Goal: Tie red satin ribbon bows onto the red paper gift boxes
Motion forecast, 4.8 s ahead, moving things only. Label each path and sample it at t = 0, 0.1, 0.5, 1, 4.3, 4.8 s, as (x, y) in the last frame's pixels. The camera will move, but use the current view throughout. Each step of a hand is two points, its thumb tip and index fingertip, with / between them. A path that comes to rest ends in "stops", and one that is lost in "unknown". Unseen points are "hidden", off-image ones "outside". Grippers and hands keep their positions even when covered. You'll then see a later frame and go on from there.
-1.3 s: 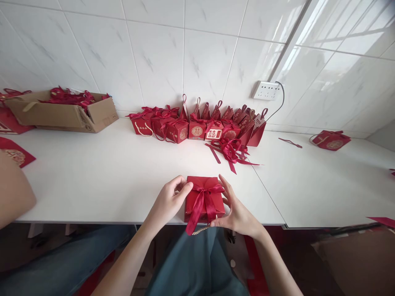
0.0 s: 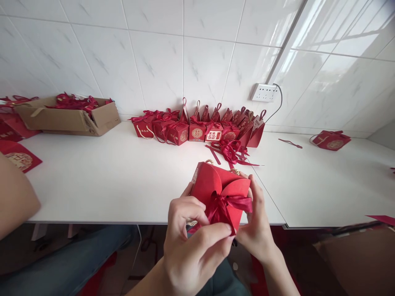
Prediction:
red gift box with satin ribbon: (220, 197) (219, 197) (219, 200) (222, 214) (329, 240) (325, 250)
left hand: (221, 221)/(231, 228) (220, 222)/(228, 229) (220, 226)/(228, 235) (199, 214)/(196, 224) unknown
right hand: (220, 215)/(253, 176) (220, 215)/(254, 176) (221, 217)/(255, 178) (223, 227)/(262, 186) (318, 261)/outside unknown

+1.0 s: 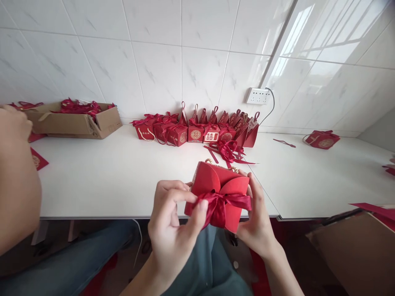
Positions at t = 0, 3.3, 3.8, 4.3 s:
red gift box with satin ribbon: (218, 197) (307, 217) (305, 225) (301, 234)
right hand: (220, 214)/(251, 174) (302, 239)/(371, 210) unknown

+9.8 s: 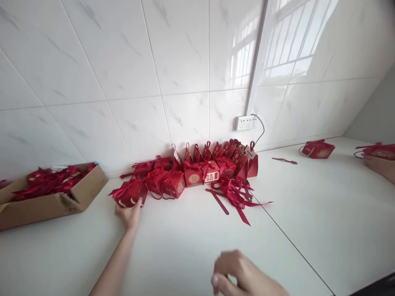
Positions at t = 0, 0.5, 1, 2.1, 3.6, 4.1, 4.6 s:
red gift box with satin ribbon and rope handle: hidden (166, 234) (199, 259) (204, 262) (215, 288) stops

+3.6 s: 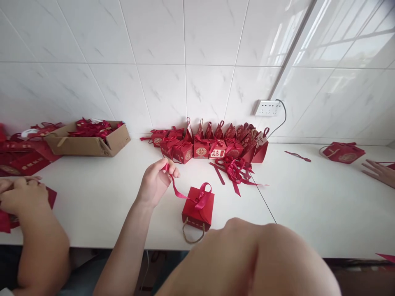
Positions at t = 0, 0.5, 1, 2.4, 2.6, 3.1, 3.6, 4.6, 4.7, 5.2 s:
red gift box with satin ribbon and rope handle: (198, 208) (197, 209) (197, 209) (193, 204) (191, 205) (186, 208) (198, 202) (200, 199) (199, 198) (201, 201)
left hand: (170, 160)/(164, 172) (164, 161)/(158, 173) (119, 156)/(132, 180) (183, 199)/(181, 192) (176, 210)/(174, 211) (170, 170)/(174, 180) (178, 149)/(188, 143) (162, 145)/(161, 167) (147, 148)/(146, 174) (196, 195)/(197, 194)

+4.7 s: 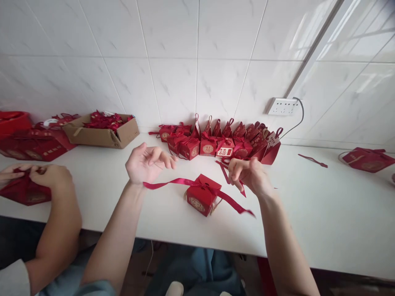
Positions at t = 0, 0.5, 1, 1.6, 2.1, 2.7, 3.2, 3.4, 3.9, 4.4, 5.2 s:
red gift box with satin ribbon and rope handle: (203, 195) (204, 198) (203, 200) (202, 200) (202, 200) (201, 200) (200, 198) (197, 198) (195, 203) (197, 202) (198, 200)
left hand: (154, 142)/(152, 167) (200, 193)/(201, 191) (198, 189)/(200, 194) (199, 190)/(199, 192) (197, 190)/(198, 191) (195, 186)/(197, 187) (174, 163)/(174, 165) (176, 164)/(176, 160) (178, 149)/(174, 154) (183, 143)/(183, 150) (194, 138)/(195, 143)
right hand: (246, 157)/(230, 180) (211, 189)/(207, 192) (206, 190)/(205, 196) (207, 191)/(206, 194) (207, 196)/(206, 197) (206, 197)/(209, 199) (216, 196)/(224, 197) (223, 195)/(227, 197) (231, 187)/(229, 188) (214, 157)/(212, 163) (215, 148)/(213, 152)

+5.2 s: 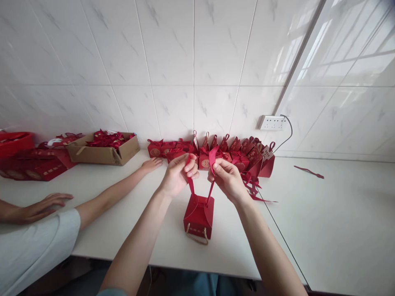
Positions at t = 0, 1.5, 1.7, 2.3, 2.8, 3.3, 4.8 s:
left hand: (193, 156)/(194, 160) (190, 207)/(180, 212) (188, 206)/(178, 213) (183, 181)/(177, 196) (190, 171)/(197, 163) (208, 174)/(205, 172) (192, 168)/(191, 172)
right hand: (213, 165)/(211, 169) (216, 213)/(229, 223) (219, 214)/(232, 225) (236, 187)/(222, 194) (212, 174)/(212, 167) (210, 169)/(211, 172) unknown

